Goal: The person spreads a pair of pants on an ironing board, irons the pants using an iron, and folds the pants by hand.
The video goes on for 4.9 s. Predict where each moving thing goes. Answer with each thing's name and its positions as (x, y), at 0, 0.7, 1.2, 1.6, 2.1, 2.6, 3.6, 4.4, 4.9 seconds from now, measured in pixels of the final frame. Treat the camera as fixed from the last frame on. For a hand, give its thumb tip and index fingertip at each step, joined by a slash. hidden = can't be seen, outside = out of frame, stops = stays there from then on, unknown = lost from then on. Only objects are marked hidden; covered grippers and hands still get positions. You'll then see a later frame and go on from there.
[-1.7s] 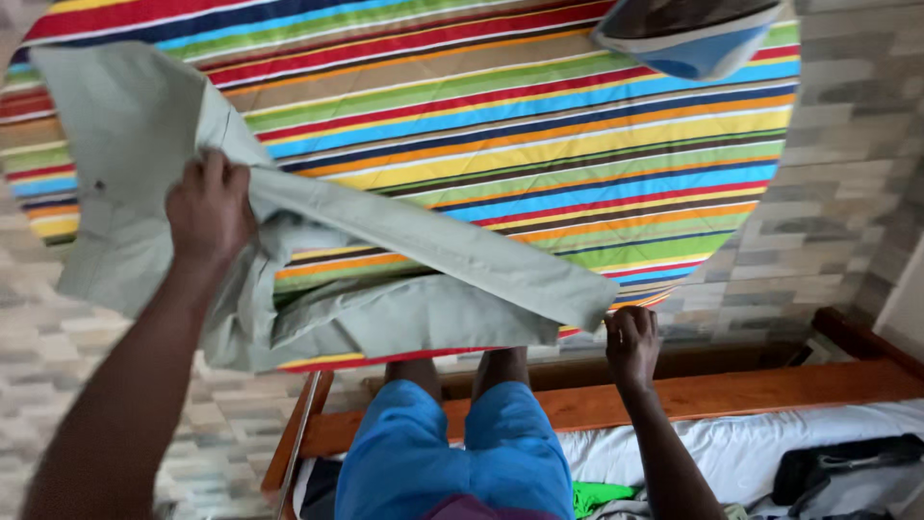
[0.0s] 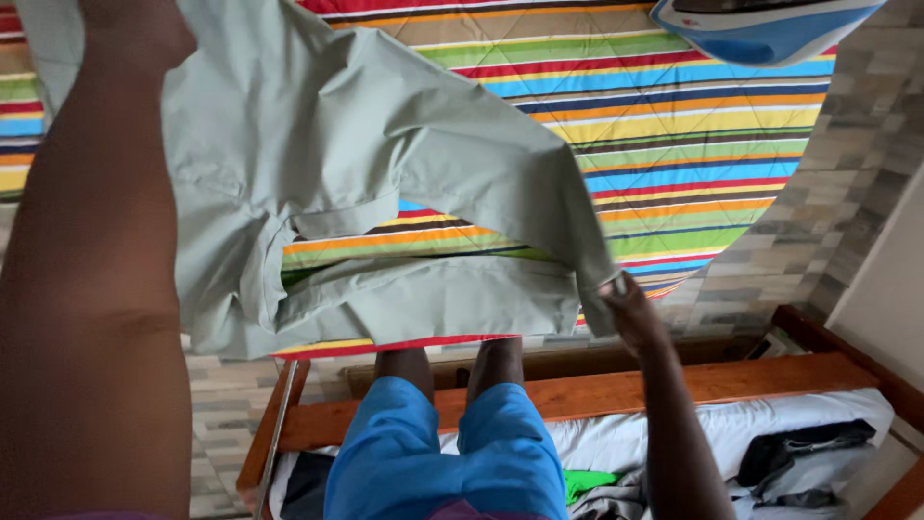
grey-green pants: (296, 173) (343, 5) (167, 118) (249, 139) (266, 184) (265, 204) (285, 173) stops
blue and white iron: (762, 26) (762, 26) (762, 26) (762, 26) (762, 26) (762, 26) (682, 5) (454, 246) (387, 245)
right hand: (595, 289)/(600, 267) (687, 141)/(715, 122) (594, 195)/(599, 178) (646, 245)/(640, 235) (637, 264)/(648, 242) (631, 254)/(649, 245) (656, 63)/(693, 2) (445, 268)/(453, 244) (373, 265)/(383, 237)

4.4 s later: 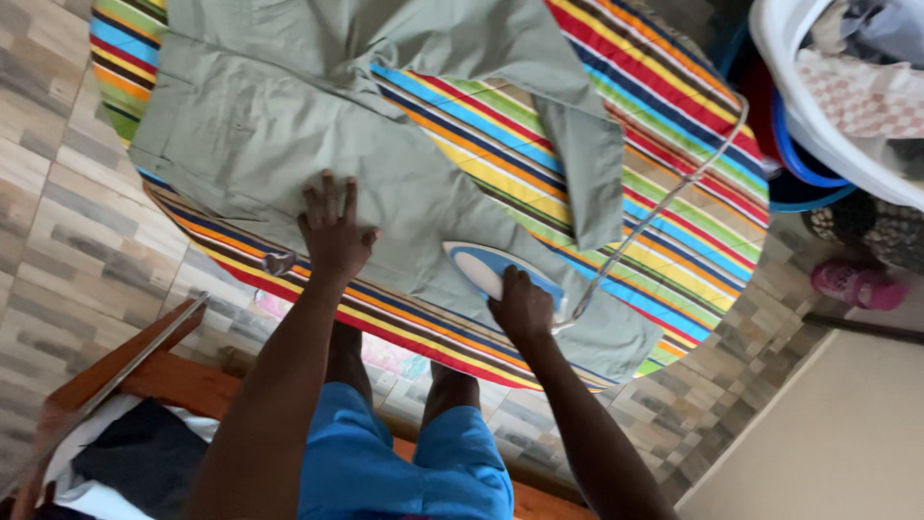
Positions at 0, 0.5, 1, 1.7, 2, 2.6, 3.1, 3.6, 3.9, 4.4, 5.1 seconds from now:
grey-green pants: (375, 137) (375, 137) (375, 137) (358, 123) (364, 120) (319, 96) (319, 96) (319, 96) (319, 96) (319, 96) (315, 84)
blue and white iron: (505, 282) (456, 251) (361, 165) (437, 229) (442, 226) (399, 169) (362, 113) (409, 167) (412, 194) (335, 133) (283, 135)
left hand: (375, 232)/(350, 179) (287, 171)/(234, 127) (222, 149)/(197, 130) (348, 98)/(358, 72) (362, 67)/(363, 62) (337, 137)/(302, 62) (304, 179)/(240, 118) (302, 188)/(240, 119) (294, 186)/(231, 113) (230, 146)/(216, 139) (200, 177)/(162, 177)
right hand: (491, 296)/(509, 279) (440, 261)/(462, 243) (343, 178)/(364, 154) (417, 239)/(438, 220) (427, 235)/(451, 222) (379, 179)/(409, 167) (344, 124)/(374, 101) (391, 175)/(423, 159) (395, 203)/(426, 186) (320, 148)/(342, 123) (265, 146)/(291, 124)

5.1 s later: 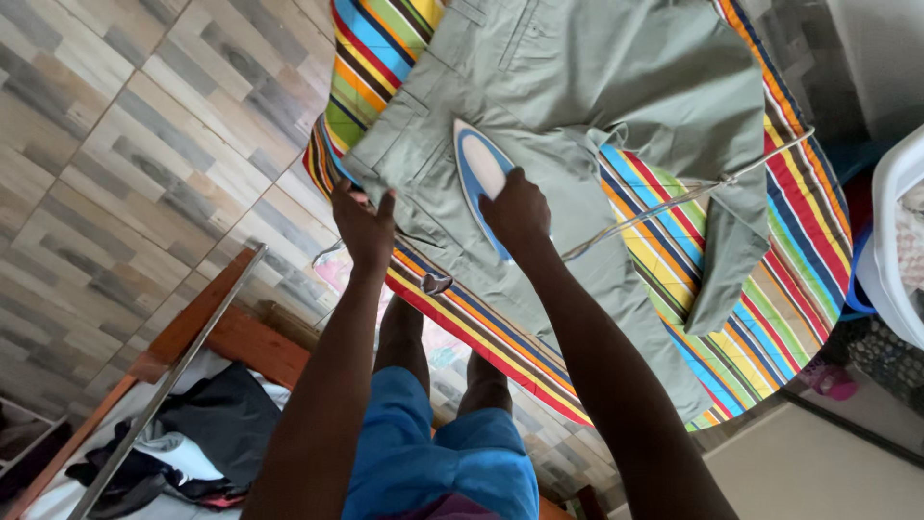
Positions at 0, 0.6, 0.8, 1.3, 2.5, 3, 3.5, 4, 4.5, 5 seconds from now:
grey-green pants: (570, 173) (567, 174) (568, 167) (545, 160) (534, 149) (532, 155) (543, 163) (551, 195) (566, 212) (561, 213)
blue and white iron: (494, 188) (522, 243) (497, 225) (386, 143) (468, 159) (421, 128) (520, 270) (539, 309) (476, 246) (560, 355)
left hand: (391, 195)/(351, 182) (363, 162)/(348, 174) (362, 161)/(347, 170) (342, 148)/(342, 150) (373, 165)/(326, 162) (375, 167)/(325, 159) (363, 169)/(322, 156) (387, 194)/(350, 180) (411, 254)/(413, 253) (419, 255)/(417, 255)
right hand: (481, 199)/(512, 185) (509, 254)/(538, 245) (485, 241)/(509, 222) (380, 155)/(396, 133) (458, 169)/(489, 159) (411, 136)/(441, 115) (509, 287)/(533, 266) (530, 325)/(553, 311) (461, 265)/(487, 249) (541, 365)/(559, 345)

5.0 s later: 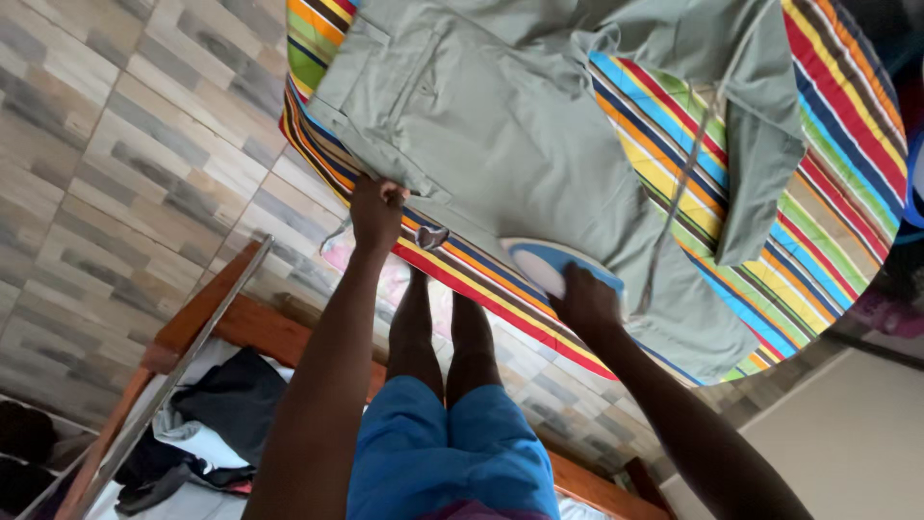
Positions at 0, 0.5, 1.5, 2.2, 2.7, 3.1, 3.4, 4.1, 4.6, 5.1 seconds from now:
grey-green pants: (541, 116) (530, 123) (530, 123) (537, 121) (526, 122) (529, 122) (528, 119) (521, 127) (523, 124) (528, 138)
blue and white iron: (566, 277) (508, 239) (580, 279) (515, 197) (590, 183) (610, 269) (579, 278) (602, 252) (657, 301) (604, 286)
left hand: (401, 192)/(399, 192) (380, 193)/(373, 177) (481, 245)/(449, 213) (464, 236)/(445, 224) (462, 239)/(444, 227) (461, 240)/(447, 228) (449, 233)/(449, 228) stops
right hand: (547, 291)/(565, 268) (493, 256)/(512, 235) (566, 290)/(592, 276) (500, 213)/(521, 194) (578, 191)/(610, 177) (602, 279)/(627, 263) (561, 289)/(577, 267) (586, 261)/(613, 248) (642, 310)/(667, 295) (585, 300)/(596, 279)

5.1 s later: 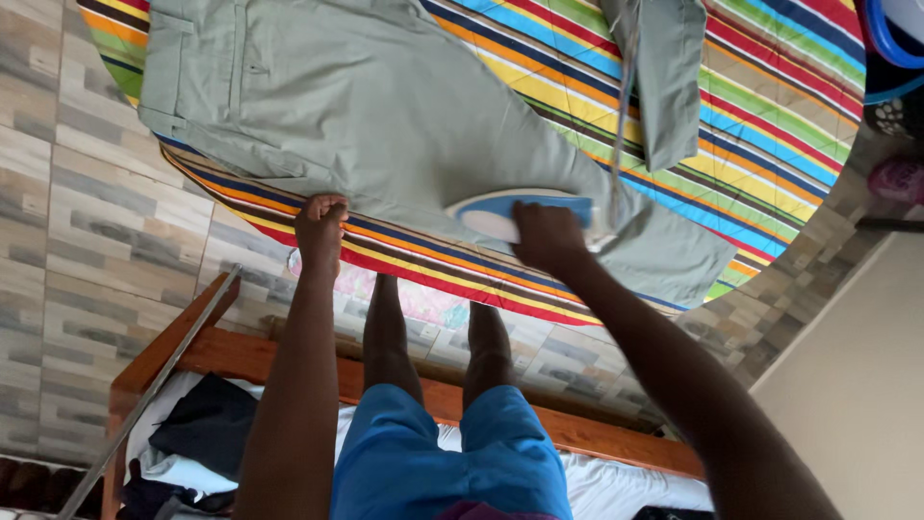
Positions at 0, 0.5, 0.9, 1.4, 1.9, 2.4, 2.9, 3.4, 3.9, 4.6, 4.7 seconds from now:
grey-green pants: (397, 79) (398, 82) (407, 79) (402, 80) (397, 79) (393, 74) (395, 79) (421, 84) (422, 86) (396, 80) (400, 77)
blue and white iron: (528, 218) (463, 215) (582, 239) (582, 217) (544, 174) (522, 136) (510, 121) (566, 247) (627, 252) (534, 201) (525, 185)
left hand: (344, 205)/(344, 201) (355, 214)/(354, 211) (386, 200)/(379, 206) (377, 204)/(375, 201) (376, 208)/(377, 200) (371, 211)/(378, 207) (369, 212)/(374, 211) (398, 210)/(404, 202) (333, 188)/(337, 169) (377, 201)/(360, 200) (390, 207)/(374, 210)
right hand: (512, 239)/(518, 212) (455, 227)/(462, 215) (560, 257)/(581, 228) (568, 234)/(592, 209) (526, 185)/(558, 170) (503, 149)/(536, 126) (492, 129)/(525, 114) (554, 256)/(576, 228) (613, 268)/(636, 245) (517, 217)/(543, 199) (506, 201)/(534, 184)

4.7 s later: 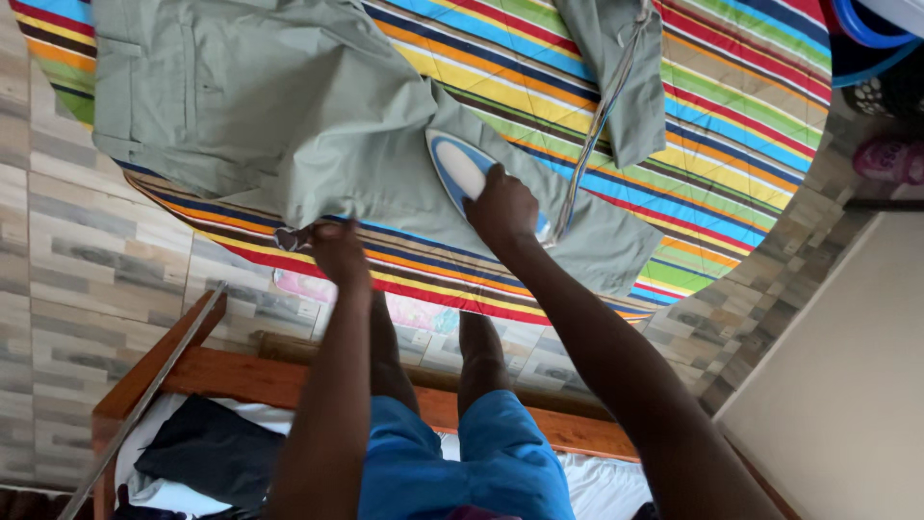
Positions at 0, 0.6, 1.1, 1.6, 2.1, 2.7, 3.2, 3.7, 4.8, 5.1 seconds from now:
blue and white iron: (482, 183) (481, 149) (559, 222) (481, 173) (425, 192) (577, 257) (607, 259) (532, 180) (656, 264) (633, 296)
left hand: (354, 214)/(337, 218) (423, 211)/(359, 155) (411, 221)/(372, 164) (386, 241)/(363, 198) (355, 245)/(351, 211) (444, 231)/(431, 189) (483, 241)/(409, 171) stops
right hand: (463, 201)/(491, 182) (466, 160)/(497, 143) (546, 240)/(568, 215) (470, 194)/(490, 169) (419, 202)/(430, 186) (558, 275)/(580, 252) (591, 277)/(613, 257) (517, 197)/(544, 174) (637, 282)/(655, 261) (621, 321)/(629, 297)

